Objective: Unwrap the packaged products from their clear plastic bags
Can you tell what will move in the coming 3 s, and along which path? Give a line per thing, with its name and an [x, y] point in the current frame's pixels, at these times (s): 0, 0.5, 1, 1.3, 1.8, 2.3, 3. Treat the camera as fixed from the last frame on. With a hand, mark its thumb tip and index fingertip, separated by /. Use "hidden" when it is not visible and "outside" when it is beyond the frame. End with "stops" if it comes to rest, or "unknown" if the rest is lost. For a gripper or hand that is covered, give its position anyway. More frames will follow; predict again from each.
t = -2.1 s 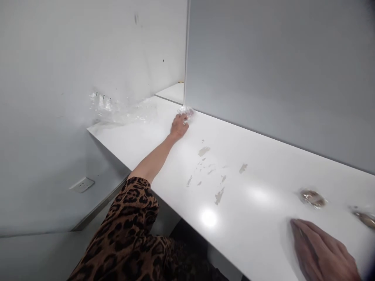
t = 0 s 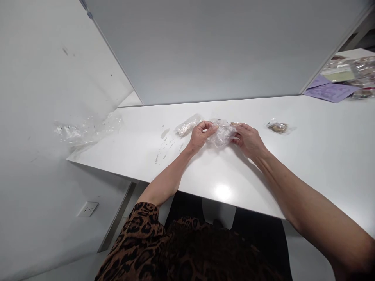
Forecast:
clear plastic bag: [222, 134] [225, 121] [219, 148] [227, 158] [230, 167] [234, 171] [248, 169]
left hand: [219, 125]/[212, 129] [212, 123]/[211, 123] [219, 127]/[214, 128] [210, 124]/[204, 124] unknown
right hand: [230, 124]/[233, 128] [239, 121]/[243, 125] [234, 123]/[233, 127] [220, 138]/[224, 130] [224, 134]/[226, 138] [233, 122]/[230, 131] [256, 108]/[244, 115]

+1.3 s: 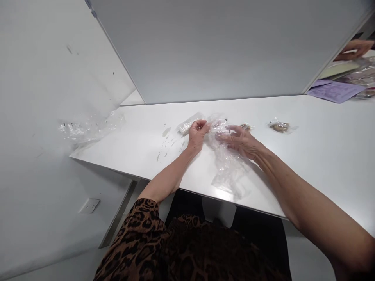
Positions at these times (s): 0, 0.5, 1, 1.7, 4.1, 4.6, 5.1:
clear plastic bag: [227, 156] [230, 165] [235, 169] [250, 167] [257, 126] [188, 105] [89, 127]
right hand: [221, 136]/[225, 129] [225, 133]/[227, 136] [234, 120]/[231, 129] [257, 106]/[246, 113] [278, 42]/[253, 74] unknown

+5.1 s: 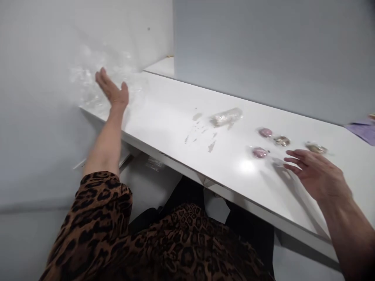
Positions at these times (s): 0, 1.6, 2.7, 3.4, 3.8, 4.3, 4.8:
clear plastic bag: [108, 80] [117, 94] stops
small round gold packet: [282, 141] [298, 137] hidden hidden hidden hidden hidden
small round gold packet: [316, 148] [294, 137] hidden hidden hidden hidden hidden
small round pink packet: [260, 152] hidden [269, 150] [276, 150] [267, 130] [350, 159] outside
small round pink packet: [266, 133] [266, 133] [266, 133] [263, 127] [296, 135] [354, 158] outside
left hand: [125, 85]/[107, 72] [267, 149]/[264, 147] [272, 157]/[264, 150] [274, 157]/[270, 149] [268, 128]/[263, 126] [288, 148]/[281, 141] [284, 148]/[277, 145]
right hand: [305, 154]/[296, 154] [280, 139]/[293, 132] outside [256, 131]/[261, 127] [293, 136]/[292, 138] [348, 159]/[352, 156] outside

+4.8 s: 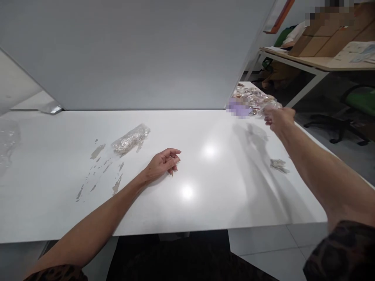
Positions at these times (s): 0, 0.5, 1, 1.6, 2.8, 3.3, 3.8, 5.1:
clear plastic bag: [131, 140] [131, 140] [134, 139] [164, 141] [176, 149] [161, 132] [177, 136] [163, 143]
long gold foil sachet: hidden hidden hidden [163, 139] [173, 155] [162, 134] [180, 140] [163, 147]
long gold foil sachet: hidden hidden hidden [163, 139] [173, 155] [162, 134] [180, 140] [163, 147]
left hand: [180, 159]/[181, 154] [182, 161]/[183, 158] [135, 141]/[129, 131] [155, 142]/[160, 141] [153, 144]/[164, 147] [152, 142]/[152, 133] [169, 160]/[167, 143] [133, 137]/[145, 136]
right hand: [261, 107]/[271, 106] [219, 130]/[222, 129] [158, 155]/[162, 151] [161, 147]/[169, 138] [200, 121]/[201, 120] [169, 139]/[174, 135] [177, 134]/[181, 133] [178, 136]/[180, 133]

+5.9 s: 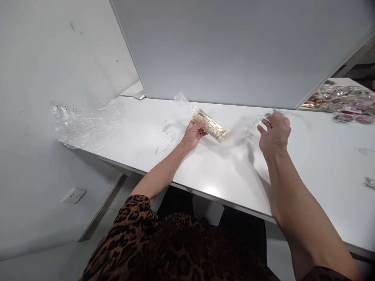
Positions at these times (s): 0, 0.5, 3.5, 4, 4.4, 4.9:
clear plastic bag: [229, 129] [228, 149] hidden [305, 129] [271, 74] [165, 127]
long gold foil sachet: [210, 125] [219, 137] [208, 138] stops
long gold foil sachet: [210, 125] [222, 137] hidden [257, 164] [258, 170] [258, 170]
left hand: [207, 119]/[202, 120] [215, 123]/[213, 126] [228, 143]/[228, 139] [270, 146]/[259, 118] [244, 87]/[243, 83] [162, 125]/[167, 131]
right hand: [272, 113]/[273, 115] [225, 131]/[229, 136] unknown

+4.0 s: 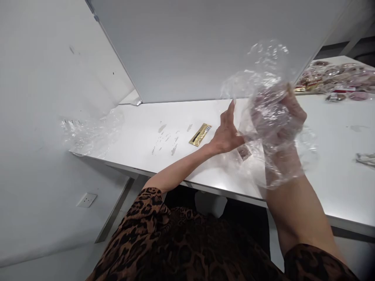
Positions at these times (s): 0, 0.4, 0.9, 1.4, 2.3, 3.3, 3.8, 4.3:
clear plastic bag: [270, 113] [237, 68] [158, 128] [152, 132] [145, 137] [109, 123] [98, 135] [91, 133]
long gold foil sachet: [200, 134] [200, 134] [200, 134] [199, 136] [214, 140] stops
long gold foil sachet: [243, 152] [245, 158] [245, 158] [238, 154] [225, 141] [226, 143] [226, 143] [226, 139]
left hand: [254, 133]/[241, 108] [219, 83]/[219, 79] [155, 126]/[162, 132] [193, 151]/[194, 147] [155, 139]/[154, 137] [106, 137]/[108, 129] [111, 138]/[105, 139] [117, 135]/[112, 133]
right hand: [281, 87]/[262, 85] [297, 81]/[279, 86] [221, 120]/[226, 123] [241, 160]/[246, 158] [227, 138]/[231, 132] [191, 165]/[190, 154] [201, 161]/[204, 155] [219, 143]/[230, 134]

